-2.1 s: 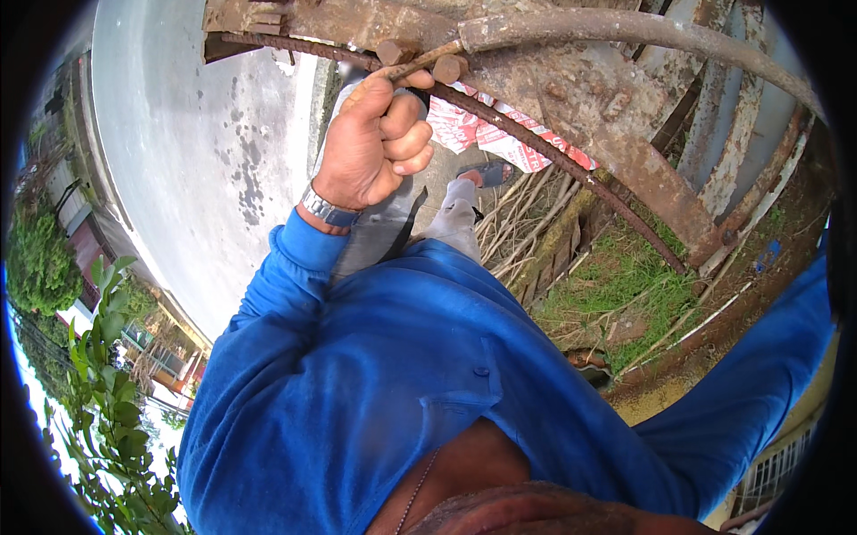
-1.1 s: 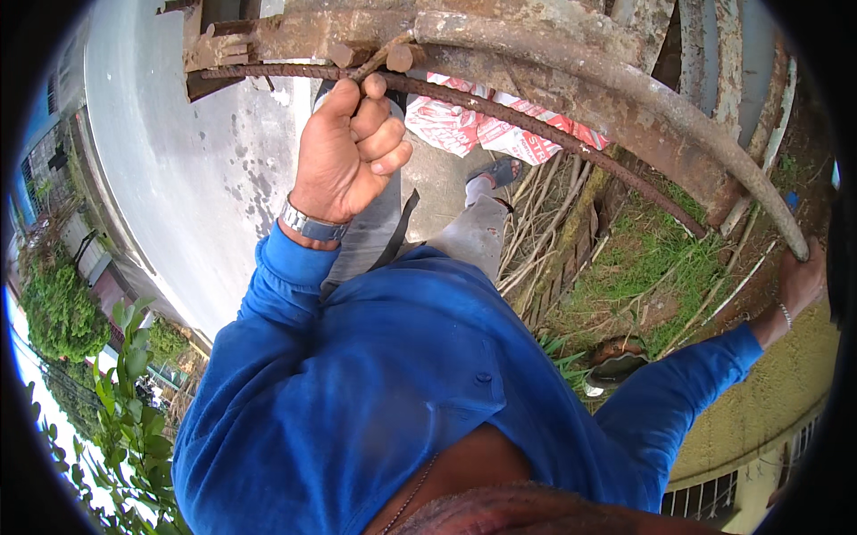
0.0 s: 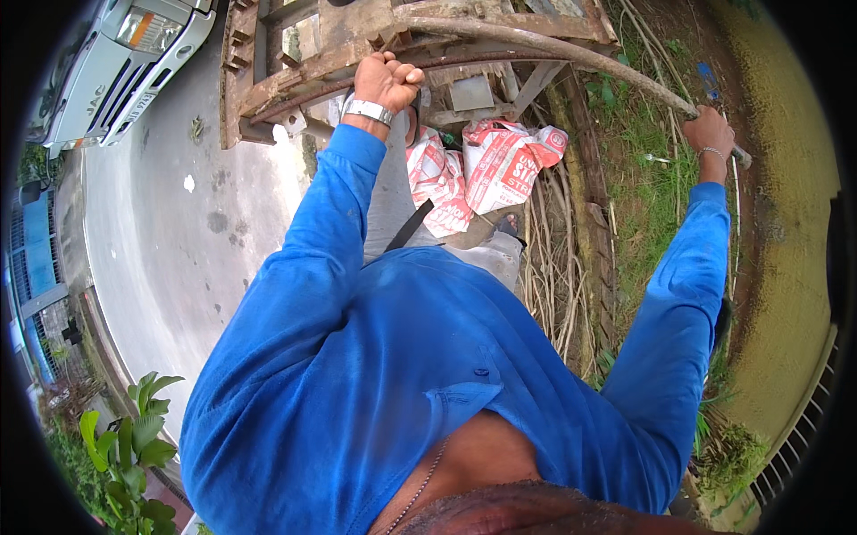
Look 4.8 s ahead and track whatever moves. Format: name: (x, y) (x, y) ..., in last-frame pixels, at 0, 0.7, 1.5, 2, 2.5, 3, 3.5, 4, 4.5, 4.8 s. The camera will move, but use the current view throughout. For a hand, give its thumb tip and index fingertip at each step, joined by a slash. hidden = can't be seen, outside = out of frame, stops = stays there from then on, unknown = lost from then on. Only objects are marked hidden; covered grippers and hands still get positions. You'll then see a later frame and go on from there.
long rusty metal pipe: (576, 53) (538, 116) (570, 139) (554, 136) (546, 125) (535, 112) (555, 116) (569, 152) (539, 191) (547, 158)
short bent rebar piece: (391, 35) (391, 43) (388, 48) (391, 43) (386, 51) (388, 48) (392, 44) (392, 29) (410, 35) (398, 41)
left hand: (382, 54)/(387, 56) (369, 63)/(384, 67) (367, 74)/(392, 69) (367, 74)/(387, 69) (366, 74)/(389, 69) (371, 71)/(394, 67) (372, 61)/(389, 60) (369, 50)/(382, 50) (386, 54)/(403, 55) (379, 64)/(393, 63)
right hand: (696, 122)/(700, 115) (633, 233)/(644, 232) (643, 262)/(652, 266) (638, 252)/(647, 255) (642, 245)/(653, 248) (632, 234)/(642, 236) (639, 212)/(651, 208) (634, 247)/(637, 242) (578, 316)/(591, 313) (582, 290)/(591, 289)

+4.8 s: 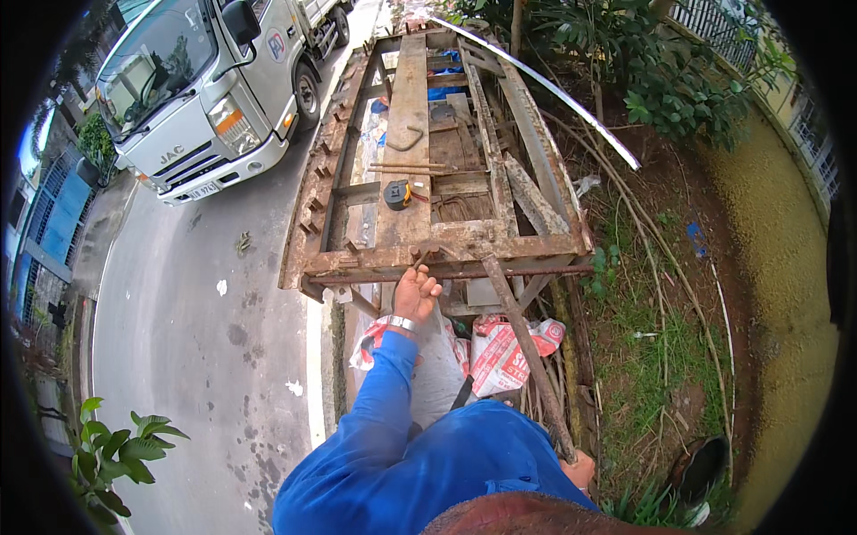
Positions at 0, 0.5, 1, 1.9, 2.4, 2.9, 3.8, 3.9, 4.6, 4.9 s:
long rusty metal pipe: (529, 350) (558, 235) (545, 164) (527, 156) (529, 162) (529, 162) (529, 162) (529, 162) (478, 120) (475, 128)
short bent rebar piece: (428, 251) (420, 251) (404, 145) (409, 143) (410, 143) (404, 148) stops
left hand: (412, 265)/(422, 266) (426, 269)/(428, 270) (398, 186)/(398, 184) (401, 155)/(396, 150) (402, 155)/(397, 149) (375, 150)/(385, 141) (362, 163)/(368, 152) (355, 183)/(360, 172) (441, 326)/(439, 317) (441, 327)/(439, 316)
right hand: (558, 456)/(568, 455) (567, 318)/(577, 317) (568, 252)/(581, 230) (571, 259)/(582, 235) (571, 260)/(583, 237) (572, 261)/(584, 237) (572, 261)/(581, 238) (571, 260)/(581, 239) (529, 148)/(528, 131) (524, 153)/(525, 136)

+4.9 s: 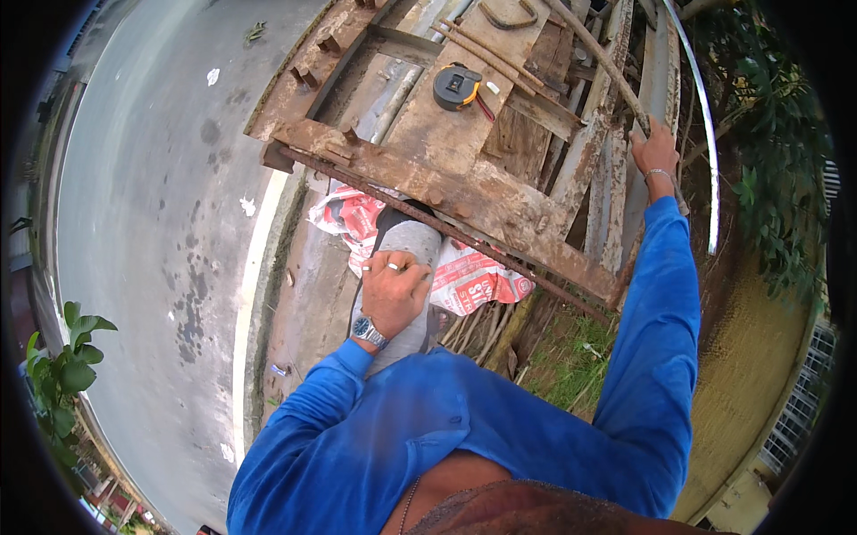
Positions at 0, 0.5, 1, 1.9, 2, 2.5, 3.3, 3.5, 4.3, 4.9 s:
long rusty metal pipe: (609, 67) (662, 161) (662, 161) (662, 161) (662, 161) (662, 161) hidden hidden hidden hidden
short straight rebar piece: (485, 58) (485, 58) (485, 58) (485, 58) (490, 62) (517, 115) (558, 225) (562, 225) (558, 250) (532, 236)
black and yellow tape measure: (457, 87) (457, 87) (457, 87) (457, 87) (457, 87) (457, 87) (457, 87) (457, 87) (457, 87) (447, 70)
left hand: (422, 283)/(427, 273) (420, 282)/(424, 273) (416, 280)/(419, 275) (473, 95)/(464, 56) (467, 84)/(463, 50) (419, 152)/(434, 130) (509, 230)/(531, 220) (530, 200)/(541, 191) (519, 219)/(523, 211) (454, 82)/(446, 47)
right hand: (634, 133)/(648, 118) (522, 87)/(522, 78) (490, 85)/(494, 84) (539, 117)/(532, 119) (538, 108)/(533, 112) (533, 89)/(532, 98) (590, 253)/(578, 261) (589, 250)/(576, 256) (585, 280)/(580, 279) (473, 376)/(469, 375)

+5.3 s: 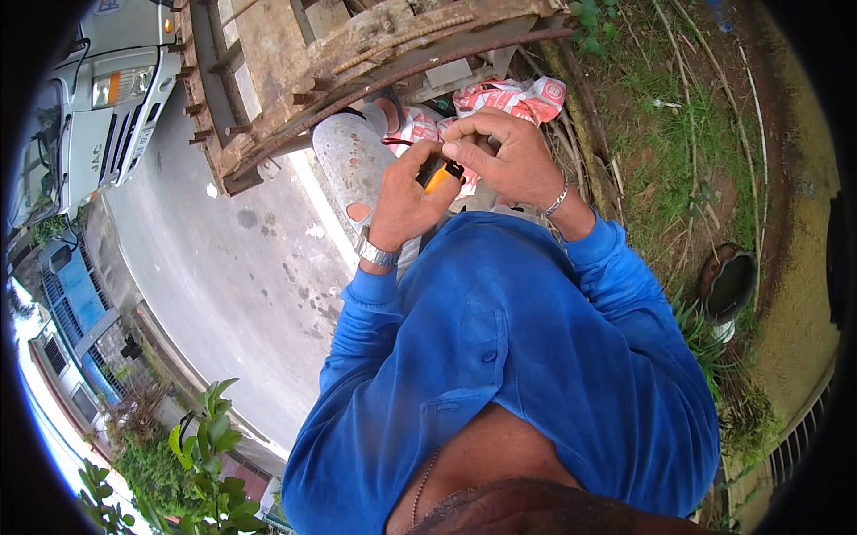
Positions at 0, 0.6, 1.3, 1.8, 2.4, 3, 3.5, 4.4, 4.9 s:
black and yellow tape measure: (439, 171) (305, 71) hidden hidden hidden hidden hidden hidden hidden
left hand: (449, 174)/(439, 148) (324, 64)/(320, 52) (343, 37)/(338, 45) (349, 37)/(337, 42) (343, 29)/(339, 36) (341, 36)/(337, 42) outside stops
right hand: (455, 151)/(456, 140) (460, 9)/(461, 11) outside (468, 0)/outside (468, 14)/(473, 4) (475, 19)/(479, 5) outside outside (555, 207)/(553, 197)

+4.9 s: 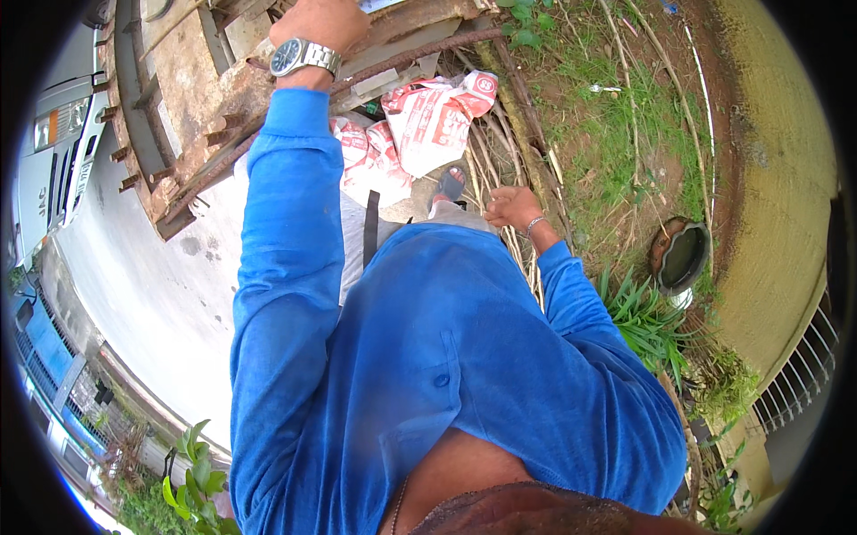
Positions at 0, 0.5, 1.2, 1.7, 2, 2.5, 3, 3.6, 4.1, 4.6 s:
short straight rebar piece: hidden hidden hidden hidden hidden hidden hidden hidden (366, 21) (383, 13)
black and yellow tape measure: hidden (337, 7) hidden hidden hidden hidden hidden hidden hidden (172, 89)
small white chalk piece: hidden hidden (454, 37) hidden hidden hidden hidden hidden hidden outside
left hand: (344, 8)/(342, 5) (338, 6)/(331, 3) (337, 8)/(334, 15) (340, 6)/(338, 13) (341, 5)/(339, 12) (341, 6)/(340, 12) (339, 5)/(335, 13) (340, 6)/(340, 14) outside (175, 84)/(170, 81)
right hand: (491, 207)/(489, 196) (483, 231)/(474, 228) (457, 36)/(461, 29) outside outside outside outside outside outside outside

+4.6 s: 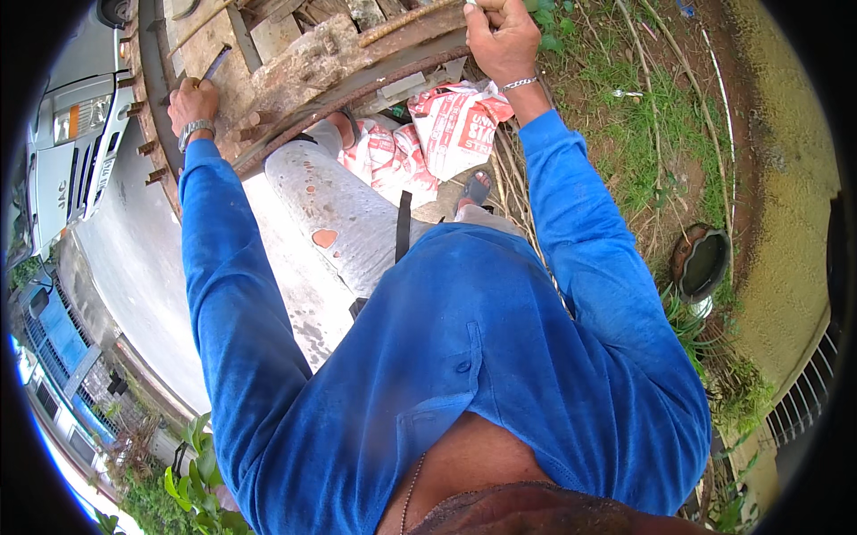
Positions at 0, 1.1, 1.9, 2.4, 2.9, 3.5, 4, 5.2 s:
short straight rebar piece: (412, 16) (410, 17) (447, 8) (449, 12) (451, 15) (443, 21) (369, 41) (270, 101)
black and yellow tape measure: (198, 88) hidden (209, 46) (209, 46) (209, 46) (209, 46) (209, 46) hidden
small white chalk piece: (470, 4) hidden hidden outside (228, 68) (216, 73) (216, 73) hidden
left hand: (202, 83)/(196, 80) outside (429, 13)/(429, 6) (446, 11)/(440, 3) (459, 22)/(454, 13) (449, 21)/(445, 16) (365, 63)/(356, 52) (271, 130)/(267, 131)
right hand: (475, 1)/(480, 2) outside (471, 10)/(475, 3) outside (235, 65)/(237, 61) outside (597, 53)/(617, 68) (563, 51)/(589, 47)

